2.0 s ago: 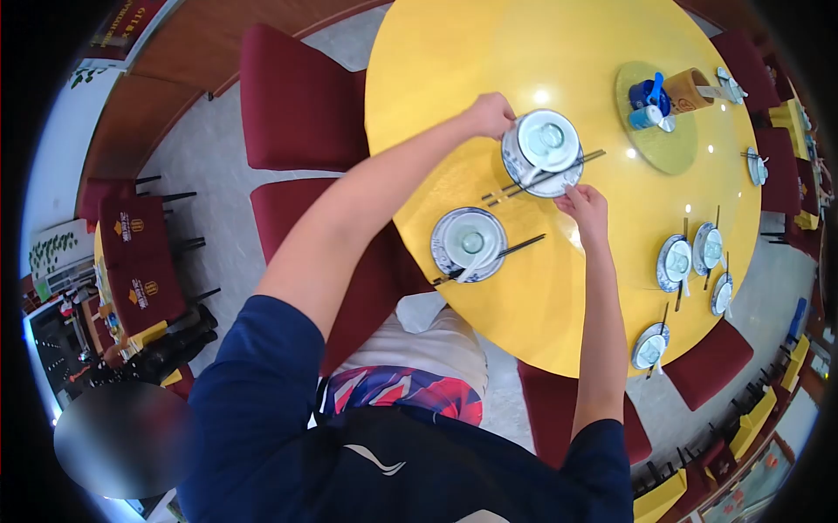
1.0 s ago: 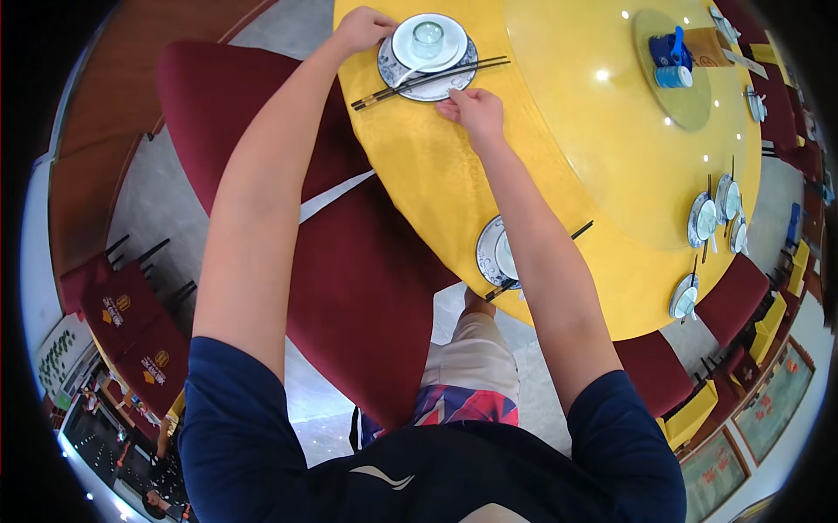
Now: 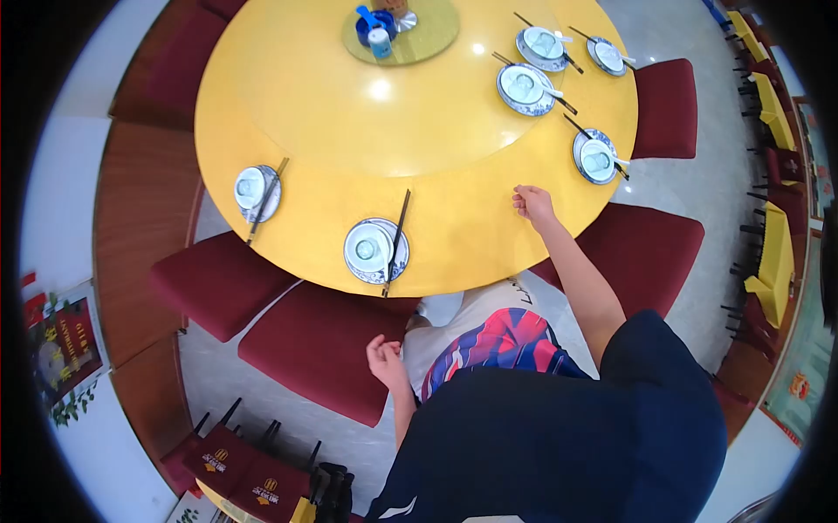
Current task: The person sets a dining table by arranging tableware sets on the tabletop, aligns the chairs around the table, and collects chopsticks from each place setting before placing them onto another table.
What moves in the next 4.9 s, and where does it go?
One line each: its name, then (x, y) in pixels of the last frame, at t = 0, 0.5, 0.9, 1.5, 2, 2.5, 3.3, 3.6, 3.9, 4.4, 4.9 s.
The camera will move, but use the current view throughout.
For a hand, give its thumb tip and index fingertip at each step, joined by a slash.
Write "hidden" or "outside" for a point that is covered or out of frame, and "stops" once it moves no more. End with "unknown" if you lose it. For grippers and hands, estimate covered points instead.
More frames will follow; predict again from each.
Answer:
left hand: (384, 343)/(382, 336) (381, 387)/(380, 380) (410, 402)/(411, 396) (422, 449)/(422, 445) (366, 478)/(367, 474) (265, 432)/(266, 427) (170, 343)/(173, 339) (147, 279)/(151, 276) (135, 235)/(140, 236) (148, 146)/(150, 151) (165, 95)/(167, 102)
right hand: (517, 187)/(514, 189) (498, 146)/(496, 151) (488, 148)/(487, 154) (445, 169)/(444, 172) (485, 290)/(479, 285) (393, 321)/(390, 328) (190, 297)/(192, 303) (147, 290)/(150, 298) (143, 221)/(143, 227) (153, 197)/(153, 194) (162, 166)/(167, 161)

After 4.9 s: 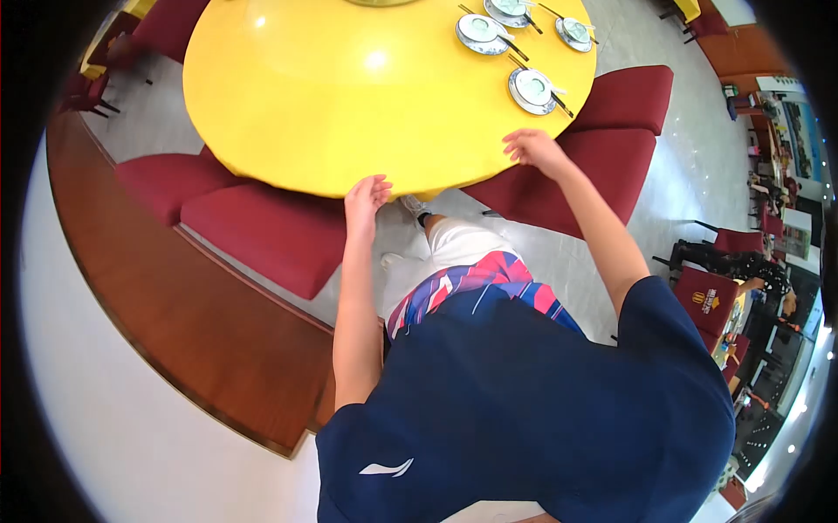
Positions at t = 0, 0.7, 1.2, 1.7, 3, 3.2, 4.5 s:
tableware set (plate, bowl, cup, spoon, chopsticks): (483, 34) (483, 34) (483, 34) (483, 34) (329, 102) (311, 99) (300, 100)
tableware set (plate, bowl, cup, spoon, chopsticks): (509, 9) (509, 9) (509, 9) (509, 9) (509, 9) (509, 9) (416, 84)
round glass turntable: (380, 26) (387, 44) (399, 56) (407, 62) (440, 48) stops
left hand: (371, 177)/(384, 177) (463, 90)/(463, 99) (434, 100)/(438, 101) (399, 107)/(404, 108) (301, 110)/(297, 112) (284, 107)/(281, 110) (391, 81)/(385, 82)
right hand: (517, 142)/(507, 141) (525, 51)/(528, 55) (516, 52)/(518, 56) (499, 69)/(501, 69) (351, 101)/(357, 103) (331, 101)/(336, 103) (441, 83)/(444, 87)

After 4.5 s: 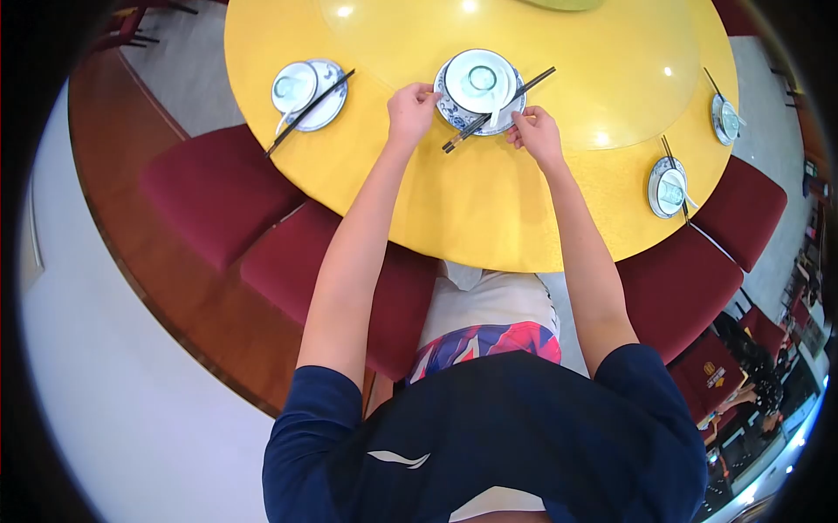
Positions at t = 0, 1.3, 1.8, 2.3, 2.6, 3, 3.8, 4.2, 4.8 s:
tableware set (plate, bowl, cup, spoon, chopsticks): (479, 93) (413, 178) stops
left hand: (438, 95)/(431, 92) (362, 204)/(364, 204) (340, 317)/(341, 313) (340, 341)/(339, 334) (332, 355)/(336, 342) (247, 170)/(249, 169) (254, 103)/(262, 109) (181, 101)/(187, 112) (160, 141)/(161, 144)
right hand: (512, 112)/(515, 117) (433, 189)/(438, 193) (451, 215)/(451, 217) (464, 309)/(455, 302) (333, 250)/(328, 245) (306, 124)/(310, 128) (309, 137)/(315, 142) (217, 181)/(217, 196) (188, 163)/(191, 161)

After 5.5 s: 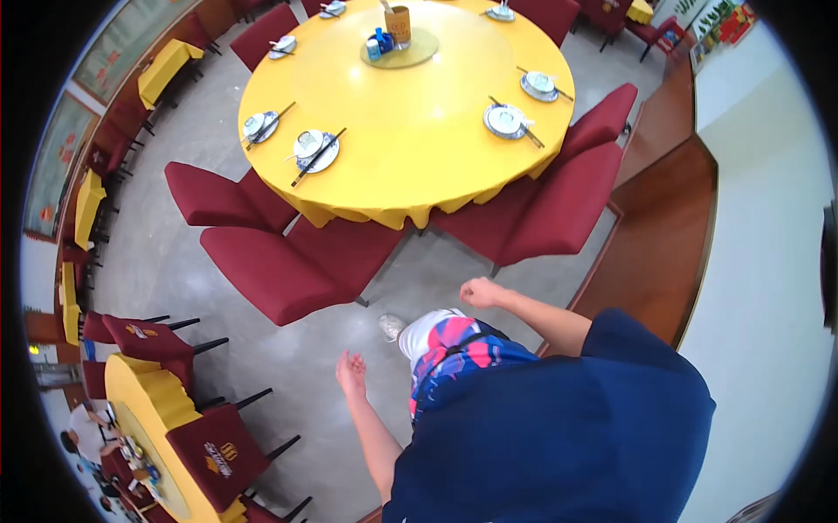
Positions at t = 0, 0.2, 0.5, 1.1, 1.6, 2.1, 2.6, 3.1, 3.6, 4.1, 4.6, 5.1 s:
pair of black chopsticks: (270, 126) (270, 126) (270, 126) (270, 126) (270, 126) (270, 126) (270, 126) (270, 126) (270, 126) (280, 128) (283, 118) (267, 62)
left hand: (345, 356)/(348, 353) (314, 373)/(319, 371) (292, 423)/(297, 420) (207, 362)/(211, 365) (169, 296)/(170, 291) (153, 279)/(157, 279) (154, 168)/(156, 170) (181, 125)/(184, 129) (202, 96)/(205, 99) (210, 85)/(213, 88) (210, 71)/(213, 75) (237, 52)/(243, 53)
right hand: (465, 297)/(462, 298) (416, 276)/(413, 277) (351, 257)/(349, 260) (231, 242)/(232, 250) (192, 184)/(197, 177) (170, 146)/(171, 145) (173, 124)/(174, 122) (223, 117)/(227, 116) (248, 133)/(256, 133) (278, 129)/(280, 137) (278, 120)/(283, 123) (262, 66)/(266, 67)

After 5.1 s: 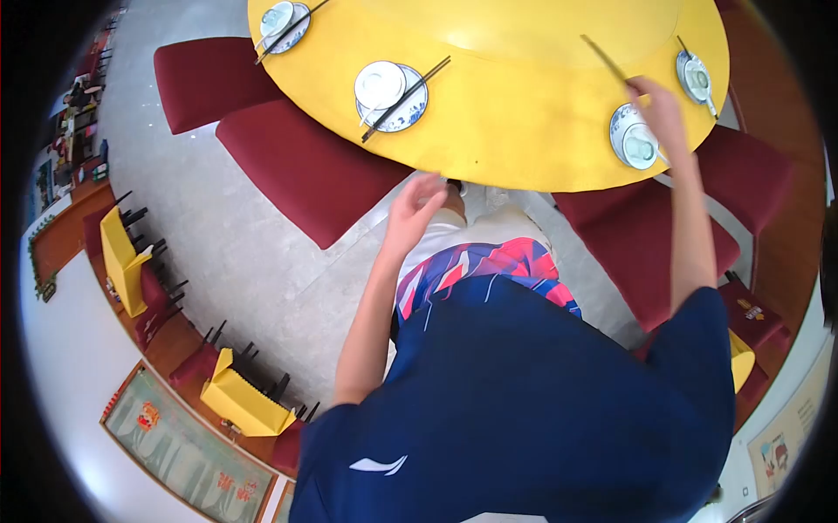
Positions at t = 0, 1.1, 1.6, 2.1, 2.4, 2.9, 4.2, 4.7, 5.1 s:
pair of black chopsticks: (622, 77) (375, 145) (445, 113) (672, 88) (652, 105) (642, 117) (633, 123) stops
dark red covered chair: (308, 170) (308, 170) (308, 170) (308, 170) (308, 170) (308, 170) (281, 148) (303, 149) (310, 159)
left hand: (440, 194)/(437, 177) (395, 140)/(415, 143) (449, 130)/(449, 143) (498, 148)/(505, 149) (406, 222)/(409, 226) (426, 294)/(427, 293) (280, 259)/(281, 250) (230, 177)/(233, 161) (237, 163)/(243, 153)
right hand: (626, 91)/(627, 85) (419, 67)/(425, 79) (446, 104)/(445, 114) (666, 78)/(672, 78) (639, 94)/(647, 95) (630, 109)/(639, 110) (286, 250)/(300, 212) (255, 195)/(249, 163) (263, 203)/(262, 183)

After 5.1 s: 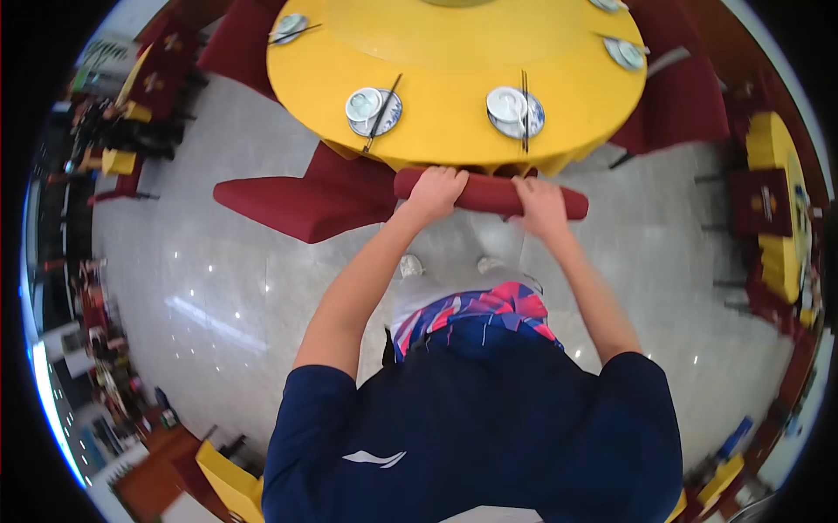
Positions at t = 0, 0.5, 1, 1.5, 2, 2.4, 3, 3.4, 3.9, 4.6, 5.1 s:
dark red covered chair: (491, 195) (499, 200) (484, 272) (478, 298) (493, 294) stops
dark red covered chair: (314, 203) (314, 203) (314, 203) (314, 203) (314, 203) (295, 203) (292, 210) (291, 201) (278, 258) (258, 276) (212, 210)
left hand: (452, 199)/(462, 177) (441, 208)/(448, 204) (436, 319)/(442, 313) (427, 372)/(437, 347) (232, 253)/(231, 233) (224, 199)/(232, 182) (238, 207)/(240, 187) (243, 205)/(242, 192) (238, 269)/(237, 253) (244, 316)/(254, 289) (194, 178)/(196, 179)
right hand: (516, 211)/(515, 179) (521, 223)/(515, 203) (512, 334)/(508, 319) (469, 374)/(479, 350) (274, 270)/(275, 242) (280, 233)/(280, 210) (297, 226)/(292, 203) (301, 222)/(298, 204) (301, 289)/(296, 274) (293, 325)/(289, 298) (199, 207)/(202, 208)

